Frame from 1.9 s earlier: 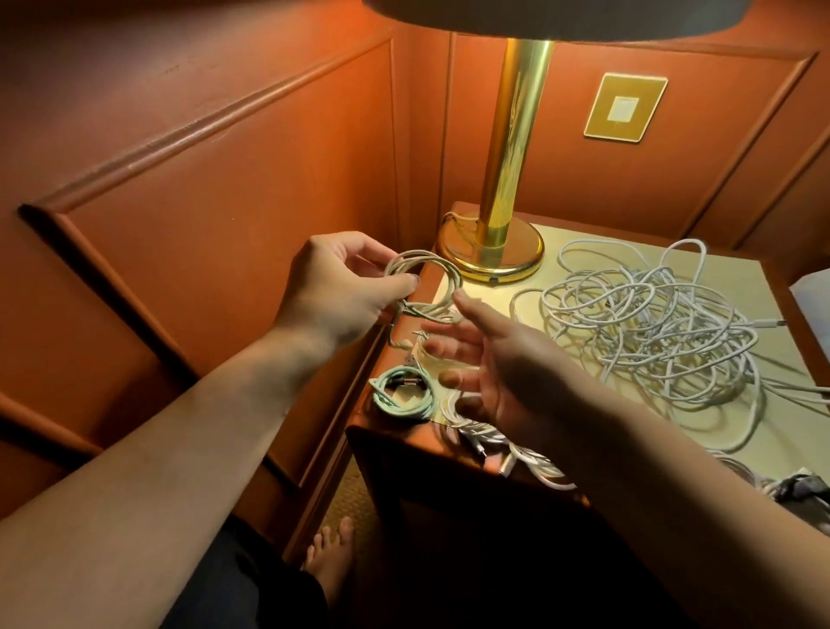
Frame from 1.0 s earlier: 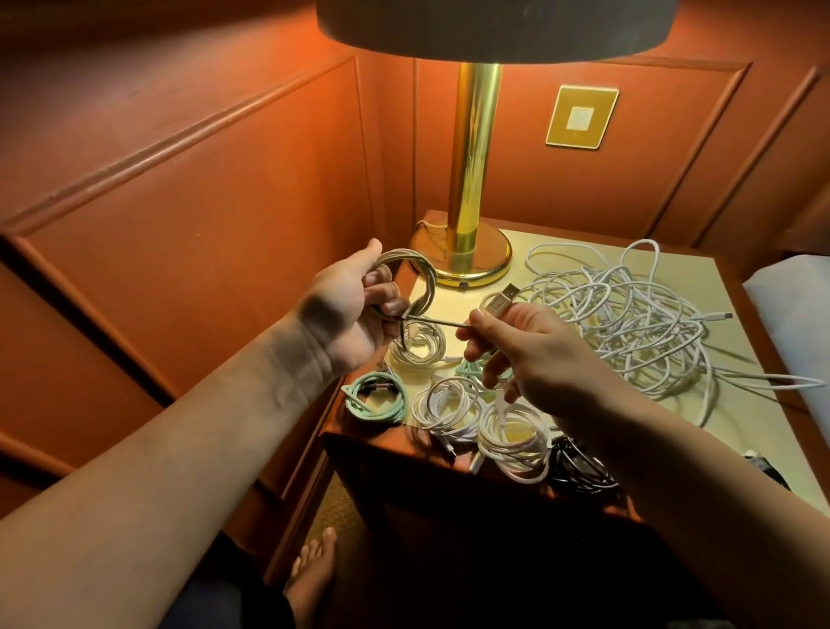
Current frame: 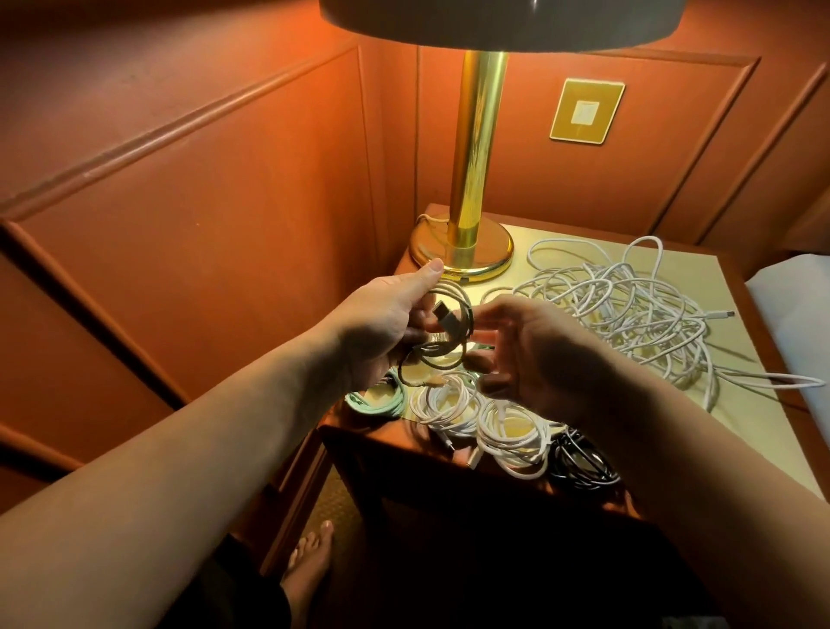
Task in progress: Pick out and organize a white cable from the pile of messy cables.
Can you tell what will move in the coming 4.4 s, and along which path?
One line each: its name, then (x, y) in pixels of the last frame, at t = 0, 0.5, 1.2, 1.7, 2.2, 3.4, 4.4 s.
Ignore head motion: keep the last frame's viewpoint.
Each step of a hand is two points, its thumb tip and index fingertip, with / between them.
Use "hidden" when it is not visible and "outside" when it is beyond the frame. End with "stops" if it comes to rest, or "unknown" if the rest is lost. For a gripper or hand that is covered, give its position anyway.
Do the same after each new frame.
coiled beige USB cable: (441, 322) (435, 343) (424, 324) (423, 319) (463, 276) (412, 290) (369, 380)
left hand: (442, 261)/(447, 313) (441, 278)/(432, 316) (422, 268)/(404, 305) (435, 253)/(435, 314) (440, 318)/(445, 332) (392, 244)/(383, 232) (376, 375)/(374, 358)
right hand: (468, 314)/(440, 332) (456, 322)/(448, 295) (464, 296)/(463, 286) (446, 304)/(438, 323) (491, 273)/(479, 294) (426, 305)/(429, 329) (473, 296)/(484, 306)

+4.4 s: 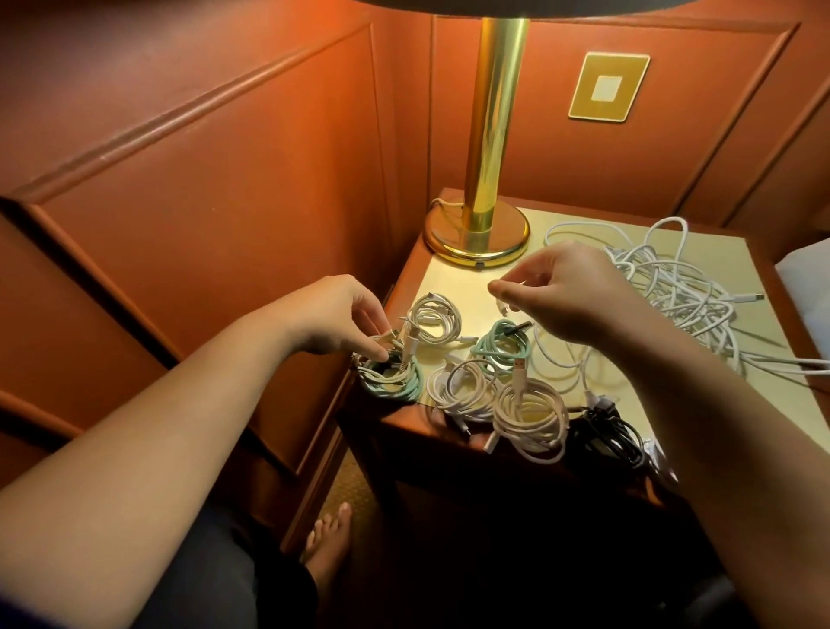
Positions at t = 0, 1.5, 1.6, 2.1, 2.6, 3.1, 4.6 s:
coiled beige USB cable: (384, 364) (438, 367) stops
white charging cable: hidden (569, 302) (564, 313) (579, 281) (587, 175) (614, 173) (603, 140)
left hand: (391, 360)/(389, 343) (565, 297)/(557, 299) (573, 318)/(557, 309) (584, 279)/(578, 286) (536, 144)/(551, 149) (644, 227)/(639, 206) (609, 84)/(597, 95)
right hand: (490, 280)/(500, 290) (580, 317)/(573, 309) (580, 311)/(576, 307) (600, 287)/(591, 266) (629, 277)/(635, 263) (629, 231)/(609, 232) (588, 279)/(604, 301)

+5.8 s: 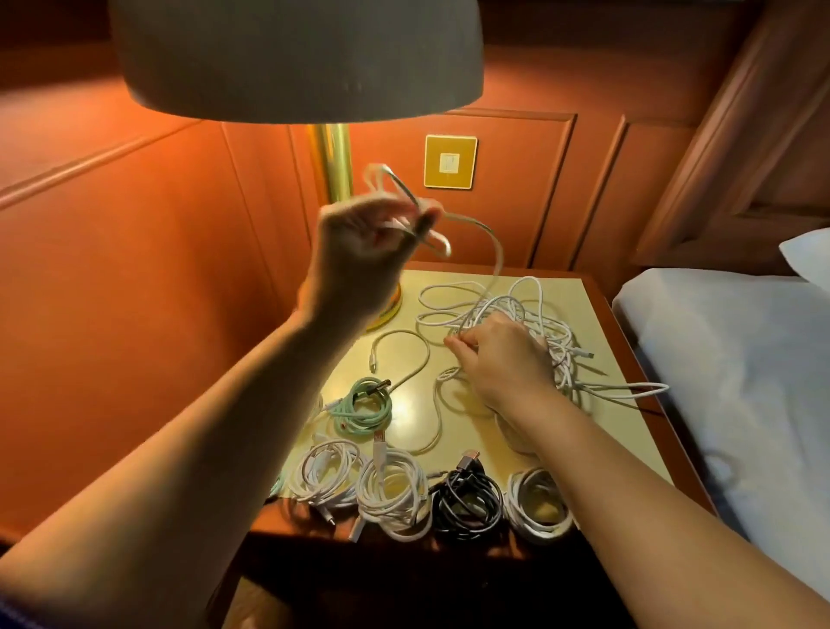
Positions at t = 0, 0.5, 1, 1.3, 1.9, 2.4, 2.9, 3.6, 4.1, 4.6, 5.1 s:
white charging cable: (428, 220) (463, 307) (461, 303) (449, 225) (475, 240) (549, 469) outside outside outside outside (384, 609)
left hand: (433, 218)/(431, 218) (470, 326)/(471, 323) (467, 316)/(470, 328) (450, 247)/(457, 266) (460, 258)/(463, 272) (485, 433)/(495, 469) outside outside (318, 493)/(378, 564) (427, 602)/outside (364, 513)/(418, 551)
right hand: (450, 332)/(456, 345) (470, 334)/(478, 331) (454, 331)/(463, 332) (450, 338)/(458, 333) (480, 314)/(471, 311) (634, 291)/(569, 332) outside (433, 571)/(421, 596) outside outside/(462, 605) outside

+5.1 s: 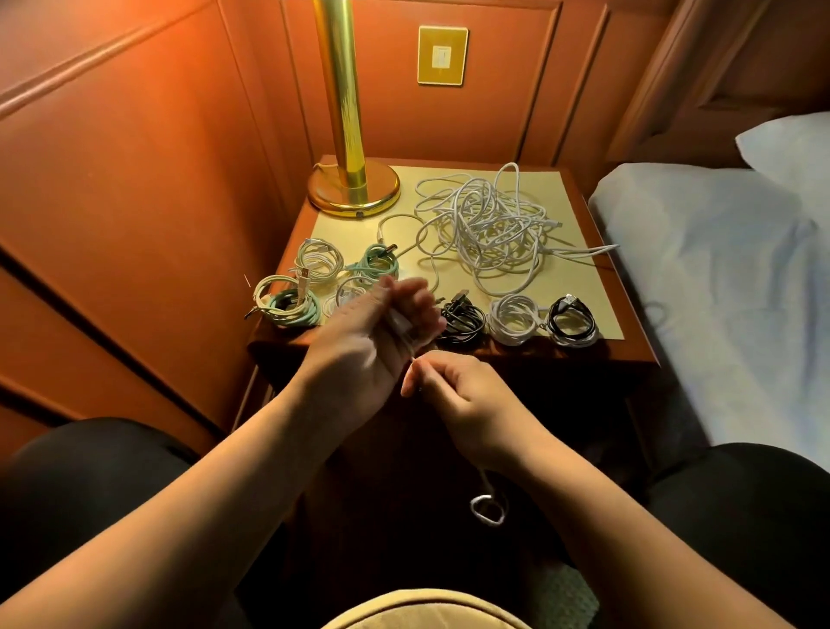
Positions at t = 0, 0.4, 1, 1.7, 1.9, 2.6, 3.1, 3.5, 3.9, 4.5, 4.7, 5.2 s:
white charging cable: (406, 340) (431, 344) (416, 351) (466, 343) (461, 352) (437, 346) (430, 349) (399, 344) (442, 374) (425, 357) (428, 365) (418, 367)
left hand: (391, 280)/(428, 293) (428, 309)/(428, 352) (426, 307)/(447, 338) (457, 312)/(461, 370) (451, 309)/(450, 358) (435, 316)/(434, 362) (409, 293)/(404, 332) (389, 283)/(416, 316) (455, 342)/(428, 391) (435, 306)/(428, 368) (448, 326)/(421, 379) (423, 318)/(393, 350)
right hand: (415, 364)/(412, 396) (438, 344)/(441, 366) (421, 358)/(406, 369) (475, 314)/(467, 330) (458, 308)/(440, 328) (448, 338)/(447, 375) (438, 345)/(423, 388) (408, 376)/(431, 416) (440, 381)/(433, 339) (436, 363)/(435, 368) (443, 353)/(465, 383) (453, 370)/(444, 378)

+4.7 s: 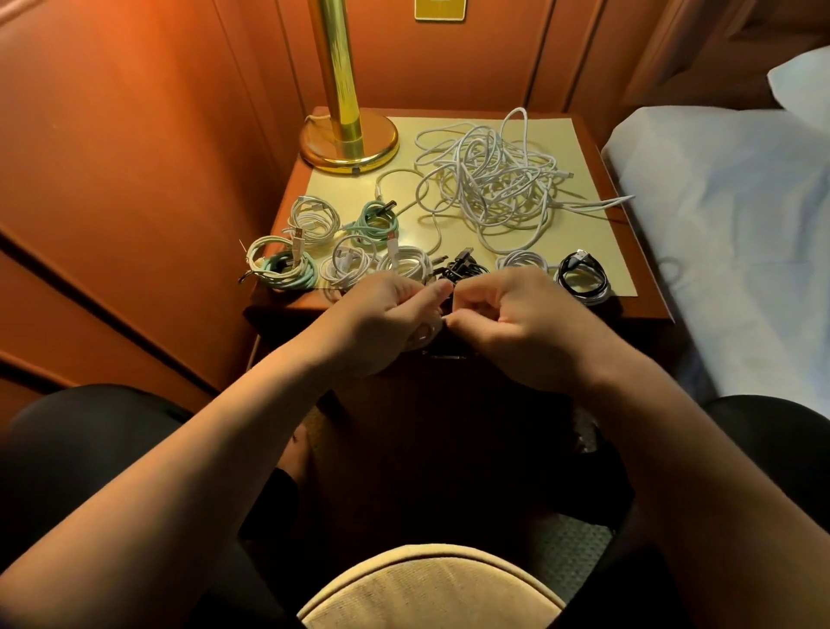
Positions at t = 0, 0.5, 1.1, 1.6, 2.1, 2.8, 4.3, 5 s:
white charging cable: (431, 324) (420, 327) (419, 327) (419, 345) (419, 349) (426, 365) (469, 294) (486, 295)
left hand: (452, 283)/(423, 339) (425, 276)/(393, 309) (415, 276)/(396, 314) (425, 283)/(422, 345) (436, 289)/(420, 338) (446, 306)/(415, 342) (475, 356)/(467, 339) (475, 334)/(476, 305)
right hand: (446, 311)/(471, 342) (458, 330)/(448, 338) (431, 320)/(415, 328) (430, 352)/(402, 362) (416, 399)/(416, 372) (440, 421)/(450, 410) (500, 264)/(508, 291) (511, 274)/(524, 292)

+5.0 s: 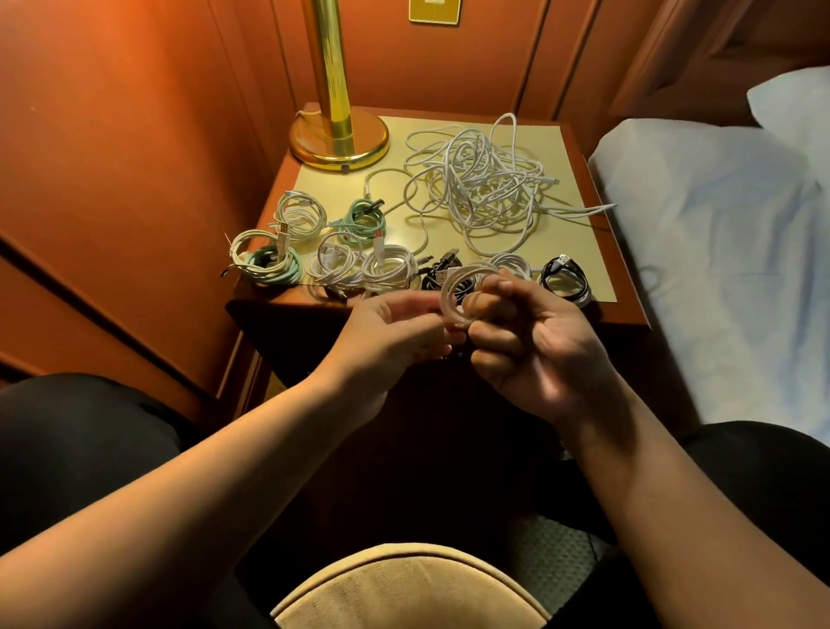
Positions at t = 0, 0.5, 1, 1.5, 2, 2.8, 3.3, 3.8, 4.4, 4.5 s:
white charging cable: (468, 294) (454, 299) (444, 296) (427, 190) (388, 161) (431, 248) stops
long white cable: (406, 198) (406, 198) (406, 198) (406, 198) (406, 198) (443, 217) (427, 219) (398, 166) (449, 71) (462, 68)
left hand: (456, 333)/(458, 304) (446, 311)/(441, 293) (446, 308)/(430, 266) (431, 188)/(419, 167) (387, 156)/(378, 141) (434, 242)/(433, 223) (373, 207)/(386, 215) (367, 170)/(366, 160) (398, 103)/(400, 119) (400, 68)/(398, 85)
right hand: (492, 274)/(504, 292) (480, 263)/(450, 285) (462, 282)/(450, 293) (448, 181)/(448, 197) (416, 246)/(404, 239) (451, 212)/(448, 208) (449, 206)/(447, 204) (417, 152)/(418, 153) (496, 95)/(490, 99) (517, 98)/(511, 99)

